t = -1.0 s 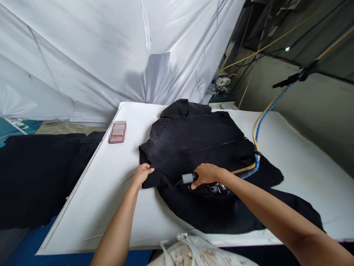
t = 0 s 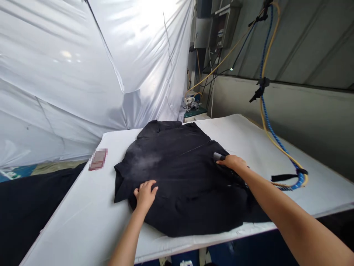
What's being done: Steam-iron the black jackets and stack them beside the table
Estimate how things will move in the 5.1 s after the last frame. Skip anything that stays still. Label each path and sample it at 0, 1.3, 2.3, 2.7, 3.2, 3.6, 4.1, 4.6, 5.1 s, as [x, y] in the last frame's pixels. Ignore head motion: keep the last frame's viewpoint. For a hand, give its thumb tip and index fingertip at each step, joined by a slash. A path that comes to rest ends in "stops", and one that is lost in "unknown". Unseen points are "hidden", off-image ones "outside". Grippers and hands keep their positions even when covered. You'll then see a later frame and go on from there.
black steam iron: [228, 166] [255, 169] stops
black zippered jacket: [183, 174] [170, 172] [172, 164] [168, 153] [165, 151] [167, 147] [168, 169] [167, 170] [174, 164]
left hand: [154, 186]/[156, 183] [176, 202]/[172, 191] [173, 189]/[177, 173] [148, 142]/[151, 139] [151, 149]/[150, 141] [148, 147]/[148, 142] [150, 143]/[150, 138] [166, 152]/[165, 143] [172, 135]/[166, 129]
right hand: [217, 161]/[226, 162] [227, 161]/[228, 157] [171, 157]/[174, 148] [166, 136]/[167, 135] [169, 123]/[169, 123] [184, 113]/[183, 113] [195, 161]/[194, 160] [177, 175]/[183, 167] [204, 179]/[220, 190]

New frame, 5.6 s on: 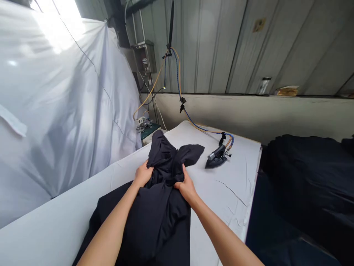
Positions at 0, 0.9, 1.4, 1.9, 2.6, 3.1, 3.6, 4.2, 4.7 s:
black zippered jacket: [152, 207] outside outside outside outside outside outside hidden hidden
left hand: [153, 166]/[154, 159] outside outside/[334, 179] outside/[350, 179] outside outside/[353, 200] outside [209, 236]/[211, 229] unknown
right hand: [177, 185]/[183, 164] outside outside unknown

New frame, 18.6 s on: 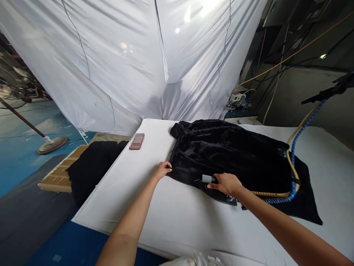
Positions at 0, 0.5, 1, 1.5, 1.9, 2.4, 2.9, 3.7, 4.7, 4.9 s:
black steam iron: [218, 190] [197, 184] [179, 178] [172, 174] [171, 175] [194, 185] [189, 190] [179, 179] [187, 190] [181, 185]
black fleece-lined jacket: hidden [227, 155] [226, 157] [226, 157] [226, 157] [226, 157] [222, 158] [220, 157] [217, 160] [217, 160]
right hand: [208, 184]/[216, 183] [190, 179]/[196, 174] [174, 172]/[182, 169] [164, 167]/[173, 165] [164, 166]/[173, 166] [185, 171]/[194, 173] [182, 184]/[190, 179] [172, 172]/[181, 170] [179, 184]/[188, 181] [173, 179]/[182, 176]

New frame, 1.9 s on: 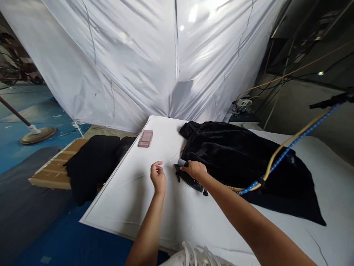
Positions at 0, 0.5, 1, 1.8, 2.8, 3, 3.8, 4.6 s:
black steam iron: [191, 177] [216, 187] [212, 193] [201, 182] [210, 194] [203, 188] [273, 214] [345, 235]
black fleece-lined jacket: [243, 163] [243, 163] [243, 163] [243, 163] [240, 165] [240, 165] [243, 165] [250, 169]
left hand: [159, 168]/[161, 163] [164, 171]/[167, 166] [178, 173]/[175, 169] [166, 168]/[166, 166] [177, 174]/[175, 170] [176, 175]/[173, 171] [210, 179]/[217, 180] [254, 201]/[254, 193]
right hand: [181, 167]/[189, 168] [204, 174]/[211, 176] [202, 187]/[207, 181] [191, 174]/[198, 172] [200, 187]/[206, 183] [193, 182]/[199, 179] [259, 199]/[264, 198] [330, 226]/[325, 218]

